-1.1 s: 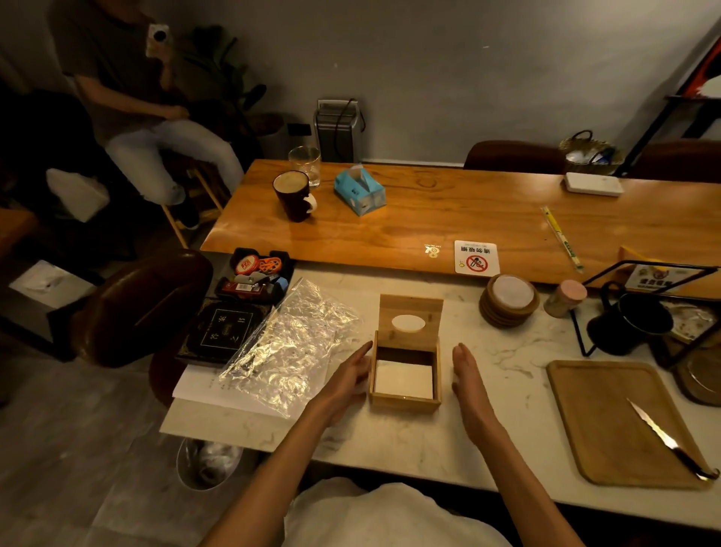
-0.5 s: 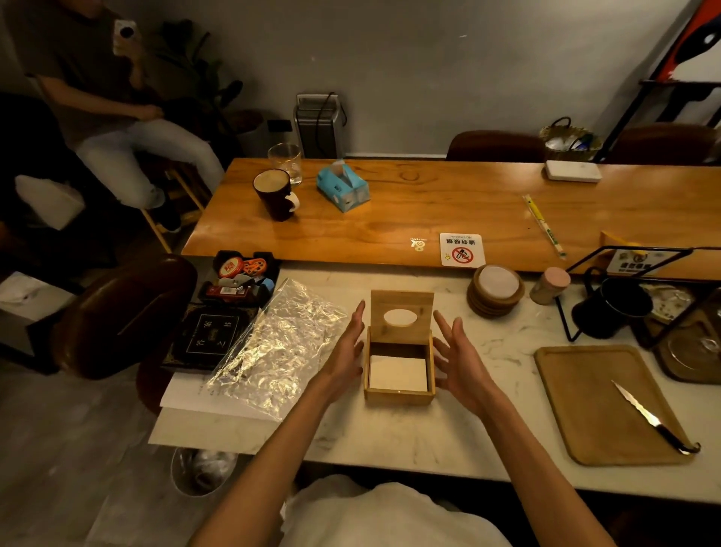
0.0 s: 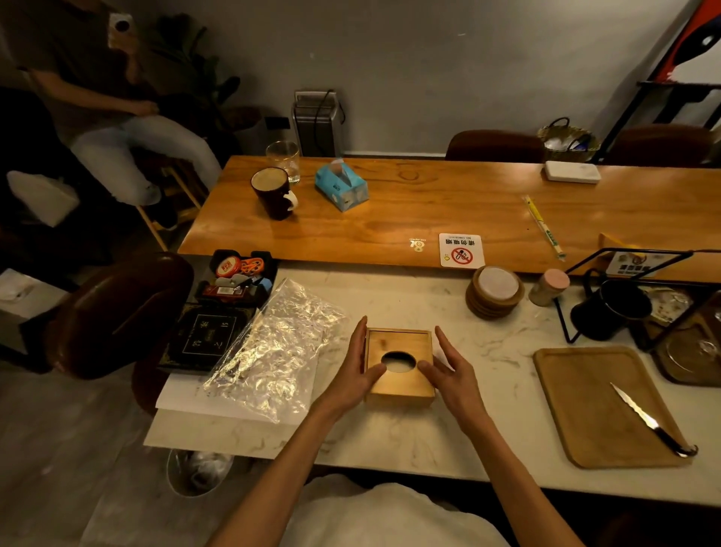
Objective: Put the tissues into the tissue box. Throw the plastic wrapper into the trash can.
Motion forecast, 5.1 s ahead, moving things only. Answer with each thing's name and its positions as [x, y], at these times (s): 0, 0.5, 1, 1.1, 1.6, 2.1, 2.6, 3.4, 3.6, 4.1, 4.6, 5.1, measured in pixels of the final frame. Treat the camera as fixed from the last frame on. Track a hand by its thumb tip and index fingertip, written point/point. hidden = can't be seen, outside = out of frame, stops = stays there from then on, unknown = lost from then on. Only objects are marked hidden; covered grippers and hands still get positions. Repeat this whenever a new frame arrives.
wooden tissue box: [399, 367] [402, 334] [401, 309] [402, 306] [402, 285] stops
clear plastic wrapper: [276, 352] [276, 352] [276, 352] [276, 352] [276, 352] [276, 352] [286, 362] [407, 196] [455, 115] [451, 113] [197, 242] outside
left hand: [387, 363]/[367, 318] [381, 322]/[371, 308] [391, 306]/[372, 286] [390, 304]/[372, 284] [391, 281]/[375, 264] [357, 279]/[345, 262] [263, 334]/[257, 343] [355, 193]/[367, 174] [394, 96]/[402, 103] [327, 77]/[365, 47] outside/[36, 147] outside
right hand: [421, 365]/[436, 329] [427, 326]/[430, 318] [422, 308]/[429, 295] [422, 306]/[428, 291] [423, 283]/[429, 272] [433, 301]/[452, 297] [311, 369]/[312, 379] [461, 217]/[449, 204] [546, 109]/[513, 98] [519, 65]/[517, 54] [167, 114]/[128, 136] outside

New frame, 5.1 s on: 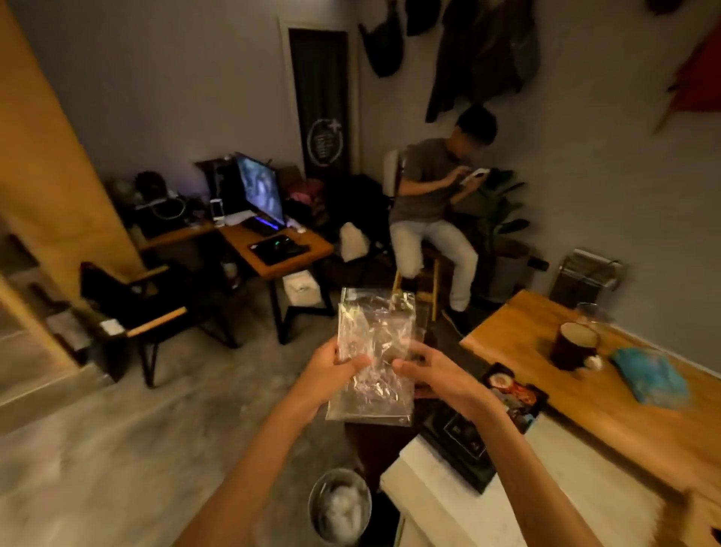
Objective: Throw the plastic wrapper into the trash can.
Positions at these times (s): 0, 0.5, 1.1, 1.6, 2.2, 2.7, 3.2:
clear plastic wrapper: [376, 356] [329, 433] [284, 514] [330, 498] [333, 500] [338, 508] [332, 498]
left hand: [373, 356]/[367, 339] [301, 443]/[310, 429] [269, 493]/[282, 491] [296, 507]/[304, 494] [324, 511]/[319, 504] [319, 510]/[313, 501] [314, 515]/[308, 495]
right hand: [391, 366]/[391, 353] [351, 438]/[336, 419] [299, 507]/[292, 498] [337, 503]/[341, 492] [325, 518]/[335, 494] [342, 515]/[345, 489] [325, 525]/[348, 493]

